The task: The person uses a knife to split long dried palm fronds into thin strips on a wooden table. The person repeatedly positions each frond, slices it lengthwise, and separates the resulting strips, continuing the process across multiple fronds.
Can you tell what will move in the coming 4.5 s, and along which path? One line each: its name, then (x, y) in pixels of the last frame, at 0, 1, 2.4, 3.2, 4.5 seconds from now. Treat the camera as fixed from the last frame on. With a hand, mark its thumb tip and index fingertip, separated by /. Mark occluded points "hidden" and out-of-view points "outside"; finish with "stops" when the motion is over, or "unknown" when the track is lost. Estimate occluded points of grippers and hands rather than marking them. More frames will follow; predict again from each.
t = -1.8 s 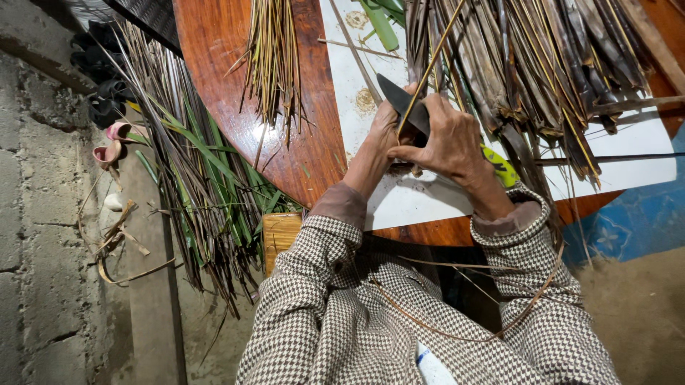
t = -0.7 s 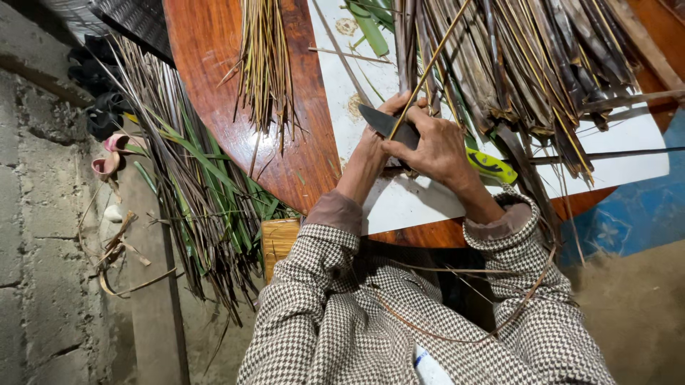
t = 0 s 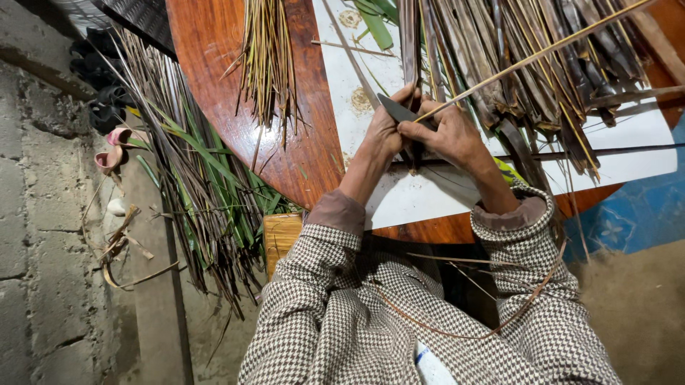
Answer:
knife with green handle: (444, 137) (408, 153) (454, 172) (503, 92) (412, 139)
thin tan palm frond: (524, 62) (445, 60) (425, 49) (403, 47) (455, 50)
small bunch of dark brown palm fronds: (411, 66) (402, 66) (396, 76) (387, 91) (387, 91)
left hand: (414, 82)/(420, 88) (407, 103)/(402, 98) (393, 128)/(386, 126) (368, 123)/(366, 128) (370, 115)/(372, 107)
right hand: (397, 126)/(418, 128) (386, 158)/(417, 166) (373, 186)/(385, 167) (512, 75)/(498, 61) (406, 125)/(392, 99)

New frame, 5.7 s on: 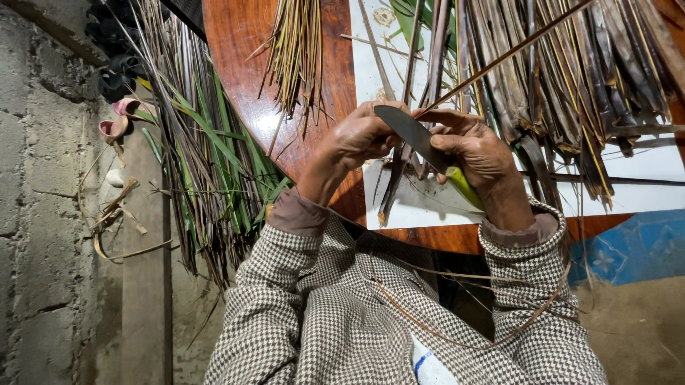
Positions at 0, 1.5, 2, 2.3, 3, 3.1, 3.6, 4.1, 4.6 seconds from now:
knife with green handle: (432, 154) (453, 132) (457, 129) (457, 125) (431, 152) (431, 150) (458, 130) (422, 166) (431, 148)
thin tan palm frond: (487, 68) (470, 72) (464, 78) (463, 80) (450, 79) (447, 78) (464, 80) (412, 62) (406, 59)
left hand: (406, 122)/(409, 125) (393, 137)/(394, 147) (383, 147)/(384, 156) (384, 143)/(388, 154) (398, 139)/(401, 148) (398, 142)/(400, 151) (396, 155)/(396, 165) (374, 117)/(379, 121) (369, 112)/(371, 112)
right hand: (430, 141)/(418, 114) (451, 113)/(449, 96) (458, 109)/(455, 92) (459, 107)/(457, 91) (425, 137)/(418, 120) (428, 134)/(420, 118) (459, 114)/(455, 99) (418, 159)/(402, 131) (427, 142)/(419, 119)

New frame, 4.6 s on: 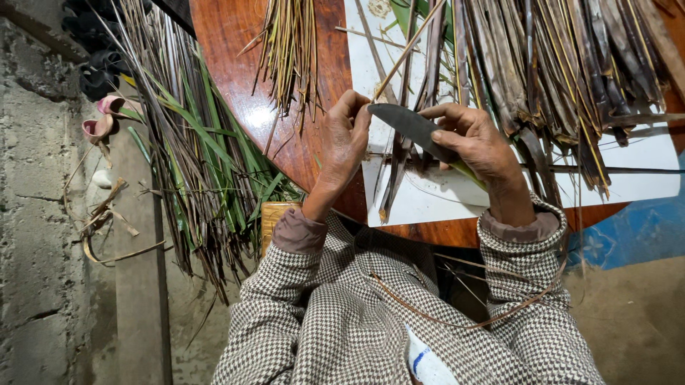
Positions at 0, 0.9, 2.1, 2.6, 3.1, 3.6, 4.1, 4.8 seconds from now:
knife with green handle: (433, 142) (457, 128) (438, 141) (447, 131) (467, 121) (466, 121) (440, 138) (441, 133)
thin tan palm frond: (407, 51) (468, 77) (464, 83) (458, 90) (461, 90) (461, 86) (436, 78) (403, 46)
left hand: (369, 106)/(372, 107) (379, 133)/(375, 135) (406, 121)/(407, 121) (394, 131)/(397, 131) (369, 146)/(371, 149) (368, 140)/(371, 140) (401, 105)/(404, 117) (390, 66)/(389, 82)
right hand: (429, 136)/(421, 113) (453, 113)/(454, 89) (426, 144)/(424, 100) (438, 116)/(435, 102) (465, 105)/(465, 93) (464, 102)/(464, 91) (432, 121)/(426, 98) (436, 124)/(432, 106)

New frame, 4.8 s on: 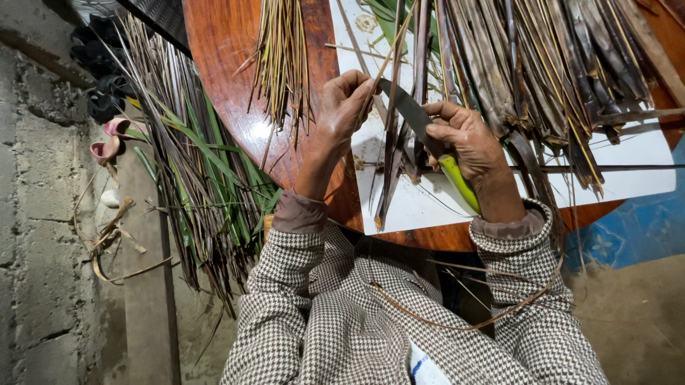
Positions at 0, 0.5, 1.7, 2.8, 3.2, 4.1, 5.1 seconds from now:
knife with green handle: (431, 140) (433, 142) (432, 143) (439, 136) (425, 150) (453, 130) (437, 139)
thin tan palm frond: (387, 60) (398, 70) (438, 101) (425, 110) (440, 106) (436, 103) (423, 98)
left hand: (377, 79)/(377, 94) (384, 92)/(386, 99) (392, 135)/(398, 137) (384, 143)/(383, 141) (393, 135)/(392, 137) (358, 162)/(361, 162) (394, 123)/(397, 127)
right hand: (426, 132)/(421, 115) (425, 128)/(422, 112) (424, 129)/(421, 112) (435, 122)/(435, 103) (417, 138)/(412, 115) (448, 113)/(443, 98) (430, 123)/(428, 106)

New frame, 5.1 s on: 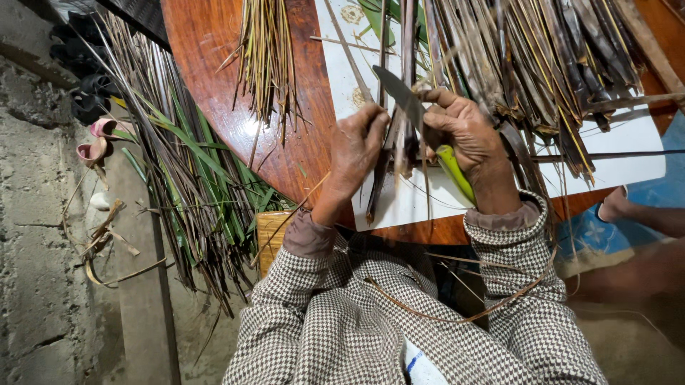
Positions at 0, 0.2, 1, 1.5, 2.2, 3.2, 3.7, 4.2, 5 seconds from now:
knife with green handle: (428, 133) (424, 135) (428, 133) (431, 136) (449, 124) (421, 140) (419, 143) (432, 137) (445, 127)
thin tan palm frond: (412, 91) (378, 62) (371, 59) (419, 87) (422, 110) (356, 82) (376, 90) (418, 112) (400, 128)
left hand: (384, 118)/(387, 122) (355, 92)/(361, 98) (351, 85)/(356, 92) (386, 117)/(382, 122) (368, 148)/(369, 153) (344, 97)/(350, 111) (359, 102)/(365, 108) (392, 133)/(395, 136) (346, 174)/(348, 181)
right hand: (420, 117)/(417, 100) (419, 119)/(416, 104) (425, 117)/(424, 102) (424, 122)/(418, 100) (444, 108)/(440, 94) (416, 125)/(413, 110) (414, 129)/(409, 113) (425, 122)/(421, 108) (438, 112)/(438, 100)

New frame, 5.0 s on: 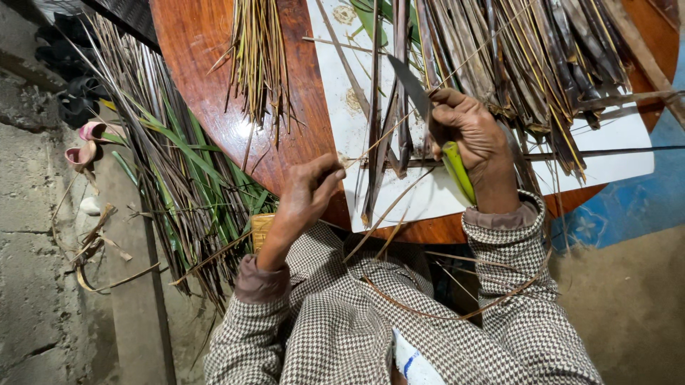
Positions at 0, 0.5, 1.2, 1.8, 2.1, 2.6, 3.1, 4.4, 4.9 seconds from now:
knife with green handle: (438, 126) (443, 123) (443, 123) (431, 133) (432, 133) (444, 124) (425, 135) (431, 129) (438, 126)
thin tan palm frond: (394, 128) (370, 146) (360, 141) (382, 129) (373, 142) (351, 157) (379, 132) (370, 149) (341, 174)
left hand: (340, 175)/(343, 182) (298, 205)/(300, 212) (316, 173)/(317, 177) (368, 152)/(369, 147) (347, 171)/(348, 173) (314, 194)/(318, 198) (380, 138)/(380, 137) (365, 160)/(371, 157) (339, 188)/(344, 184)
right hand: (431, 111)/(431, 100) (438, 107)/(439, 97) (437, 105)/(439, 93) (423, 116)/(419, 102) (424, 116)/(420, 103) (438, 104)/(440, 93) (418, 116)/(417, 103) (427, 114)/(423, 102) (433, 110)/(430, 99)

